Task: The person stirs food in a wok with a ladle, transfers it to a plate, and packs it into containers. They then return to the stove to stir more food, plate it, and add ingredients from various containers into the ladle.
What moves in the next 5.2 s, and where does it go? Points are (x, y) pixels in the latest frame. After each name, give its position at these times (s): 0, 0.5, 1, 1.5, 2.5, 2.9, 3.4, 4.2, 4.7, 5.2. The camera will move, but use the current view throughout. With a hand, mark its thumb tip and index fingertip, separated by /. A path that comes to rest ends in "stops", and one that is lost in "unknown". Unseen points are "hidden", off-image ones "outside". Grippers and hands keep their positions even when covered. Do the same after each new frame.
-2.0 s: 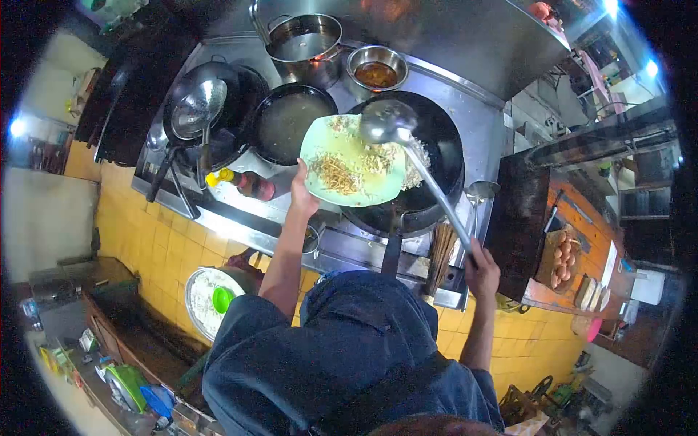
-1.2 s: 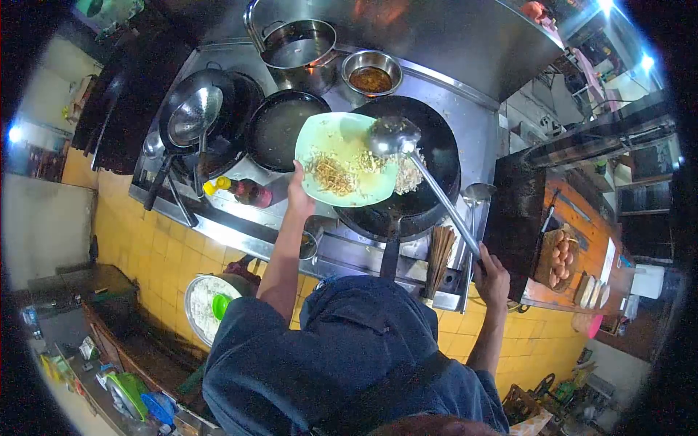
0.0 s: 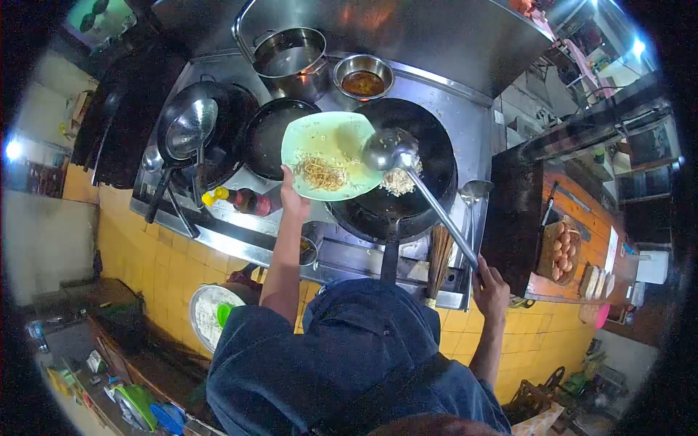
light green plate: (330, 156) (324, 154) (308, 162) (305, 202) (526, 351) (526, 326) (520, 366) (515, 387) stops
long-handled steel ladle: (422, 192) (442, 184) (425, 203) (417, 216) (495, 410) (494, 397) (485, 403) (509, 396) (498, 382) (462, 405)
left hand: (282, 167)/(302, 159) (270, 169)/(290, 158) (252, 178)/(273, 165) (242, 212)/(265, 195) (519, 324)/(513, 328) (525, 293)/(517, 305) (525, 347)/(517, 351) (472, 392)/(467, 388) (453, 376)/(454, 371) (410, 399)/(411, 394)
right hand: (475, 274)/(481, 255) (474, 272)/(484, 254) (432, 258)/(432, 256) (421, 272)/(417, 270) (457, 433)/(462, 431) (450, 376)/(453, 386) (467, 365)/(461, 374) (475, 388)/(472, 404) outside outside

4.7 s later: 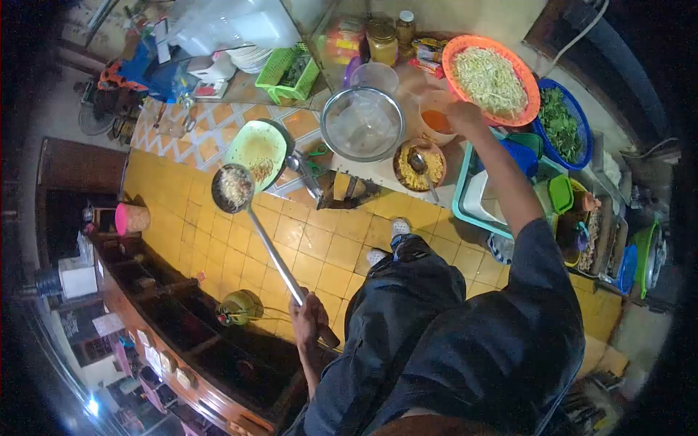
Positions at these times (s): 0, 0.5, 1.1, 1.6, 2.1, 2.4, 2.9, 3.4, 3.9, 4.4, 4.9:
long-handled steel ladle: (263, 237) (316, 234) (370, 184) (400, 172) (384, 166) (378, 166) (390, 165) (386, 162) (382, 164) (394, 165) (382, 168)
metal spoon: hidden hidden (460, 126) (454, 90) (447, 117) (445, 129) (446, 97) (451, 112) (455, 124) (457, 106) (454, 128)
left hand: (312, 294)/(309, 300) (368, 312)/(364, 317) (401, 282)/(393, 279) (410, 268)/(402, 258) (411, 263)/(402, 255) (403, 264)/(396, 260) (403, 261)/(393, 254) (403, 260)/(394, 252) (399, 260)/(390, 254) (405, 263)/(398, 254) (400, 263)/(392, 258)
right hand: (454, 114)/(455, 115) (448, 109)/(448, 108) (478, 129)/(472, 127) (480, 95)/(476, 92) (445, 119)/(446, 119) (461, 130)/(463, 128) (470, 110)/(467, 107) (442, 114)/(443, 114) (473, 130)/(469, 127) (462, 103)/(467, 101) (456, 125)/(455, 121)

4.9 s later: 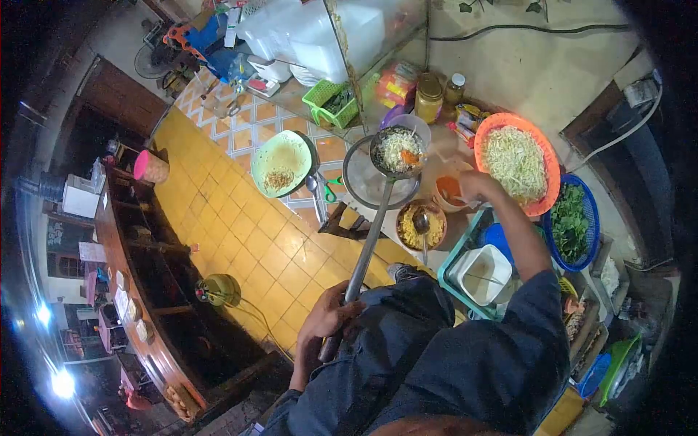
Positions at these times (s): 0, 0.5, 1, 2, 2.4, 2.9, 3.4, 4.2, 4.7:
long-handled steel ladle: (378, 218) (389, 219) (376, 224) (381, 227) (391, 229) (382, 228) (411, 226) (432, 240) (429, 252)
metal spoon: (464, 199) (464, 175) (469, 188) (470, 194) (482, 190) hidden hidden (482, 292) (487, 289)
left hand: (364, 304)/(360, 297) (364, 303)/(363, 292) (362, 307)/(361, 296) (363, 305)/(359, 296) (365, 309)/(367, 295) (344, 311)/(343, 302) (359, 305)/(357, 295) (373, 311)/(371, 302) (368, 317)/(369, 306)
right hand: (468, 197)/(469, 193) (491, 193)/(490, 189) (480, 198)/(484, 196) (489, 207)/(485, 202) (496, 192)/(498, 190) (491, 258)/(494, 255) (489, 277)/(491, 276) (498, 301)/(495, 300) (502, 303)/(500, 298)

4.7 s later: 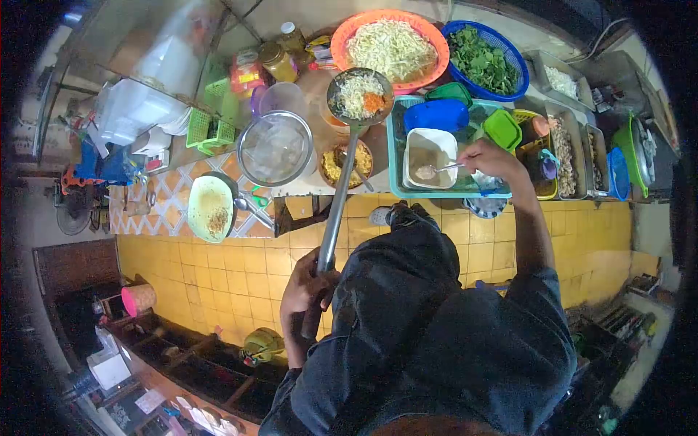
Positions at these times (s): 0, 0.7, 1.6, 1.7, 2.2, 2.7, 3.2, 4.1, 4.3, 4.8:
long-handled steel ladle: (345, 177) (359, 186) (355, 185) (356, 187) (360, 194) (346, 207) (344, 234) (400, 220) (405, 237) (396, 286)
metal spoon: (443, 168) hidden (440, 171) (439, 168) (456, 129) hidden hidden hidden hidden hidden
small jar of yellow seasoning: (468, 150) (468, 150) (468, 150) (468, 150) (468, 150) hidden hidden hidden hidden (460, 181)
left hand: (337, 274)/(333, 264) (344, 286)/(344, 267) (344, 281)/(341, 263) (344, 282)/(341, 264) (347, 293)/(345, 276) (340, 307)/(337, 292) (354, 335)/(349, 319) (445, 314)/(434, 306) (447, 327)/(437, 317) (443, 356)/(432, 347)
right hand: (467, 169)/(462, 167) (444, 145)/(446, 141) (461, 162)/(459, 165) (463, 159)/(459, 161) (473, 130)/(471, 126) (459, 174)/(458, 141) (449, 183)/(450, 149) (460, 182)/(455, 144) (456, 182)/(452, 142) (462, 177)/(450, 140)

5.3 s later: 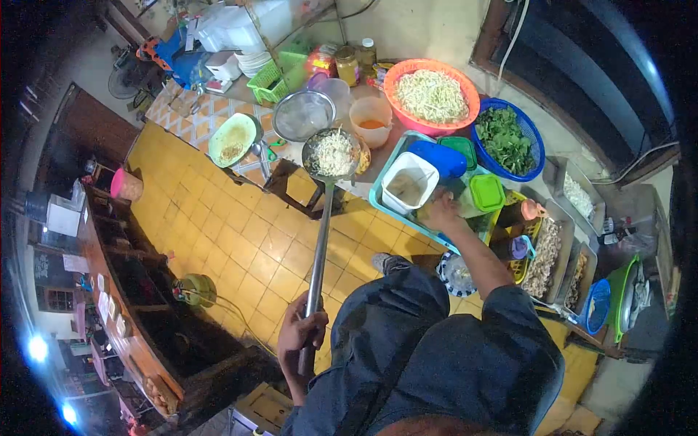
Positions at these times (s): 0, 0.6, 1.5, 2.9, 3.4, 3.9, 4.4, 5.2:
long-handled steel ladle: (325, 221) (341, 198) (329, 195) (338, 215) (354, 209) (364, 205) (370, 210) (382, 218)
metal spoon: hidden hidden hidden hidden (436, 212) (445, 213) (460, 208) (470, 193)
left hand: (325, 316)/(321, 305) (334, 289)/(329, 281) (331, 279)/(328, 269) (328, 303)/(325, 293) (335, 297)/(332, 286) (344, 290)/(342, 281) (345, 299)/(342, 288) (348, 311)/(347, 298)
right hand: (427, 221)/(437, 188) (432, 220)/(440, 191) (470, 150)/(454, 133) (435, 189)/(434, 186) (447, 214)/(449, 214) (467, 214)/(465, 213) (485, 209)/(481, 208) (497, 199)/(494, 195)

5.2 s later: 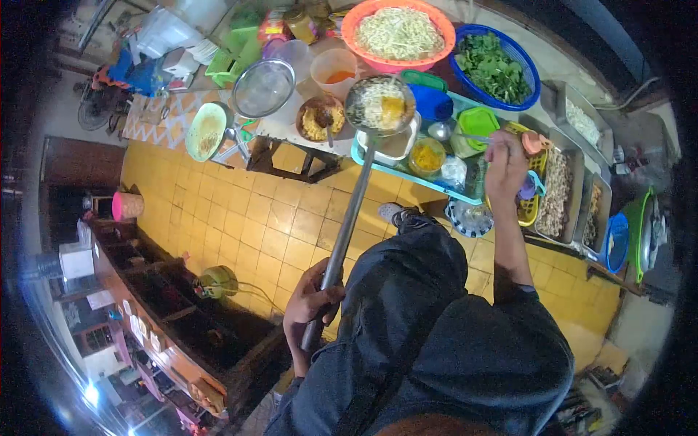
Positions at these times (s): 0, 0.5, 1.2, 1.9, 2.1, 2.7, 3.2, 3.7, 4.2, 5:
long-handled steel ladle: (361, 183) (355, 171) (392, 158) (403, 181) (403, 198) (321, 203) (345, 162) (368, 123) (408, 95) (424, 156)
metal spoon: (460, 134) (414, 155) stops
sauce bottle with teal cap: (536, 181) (536, 181) (532, 173) (542, 112) (514, 111) (563, 183) (531, 188) (530, 177) (533, 165) (526, 165)
left hand: (342, 292)/(340, 277) (332, 278)/(330, 265) (349, 267)/(349, 250) (348, 291)/(357, 267) (353, 305)/(361, 280) (315, 307)/(312, 293) (325, 283)/(324, 271) (342, 236)/(340, 219) (378, 195)/(372, 184) (409, 278)/(402, 262)
right hand: (493, 138)/(489, 134) (535, 191)/(541, 185) (533, 191)/(547, 176) (538, 141)/(557, 92) (510, 144)/(532, 91) (546, 181)/(569, 174) (527, 199)/(532, 196) (532, 185)/(534, 175) (537, 179)/(546, 168) (521, 172)/(540, 165)

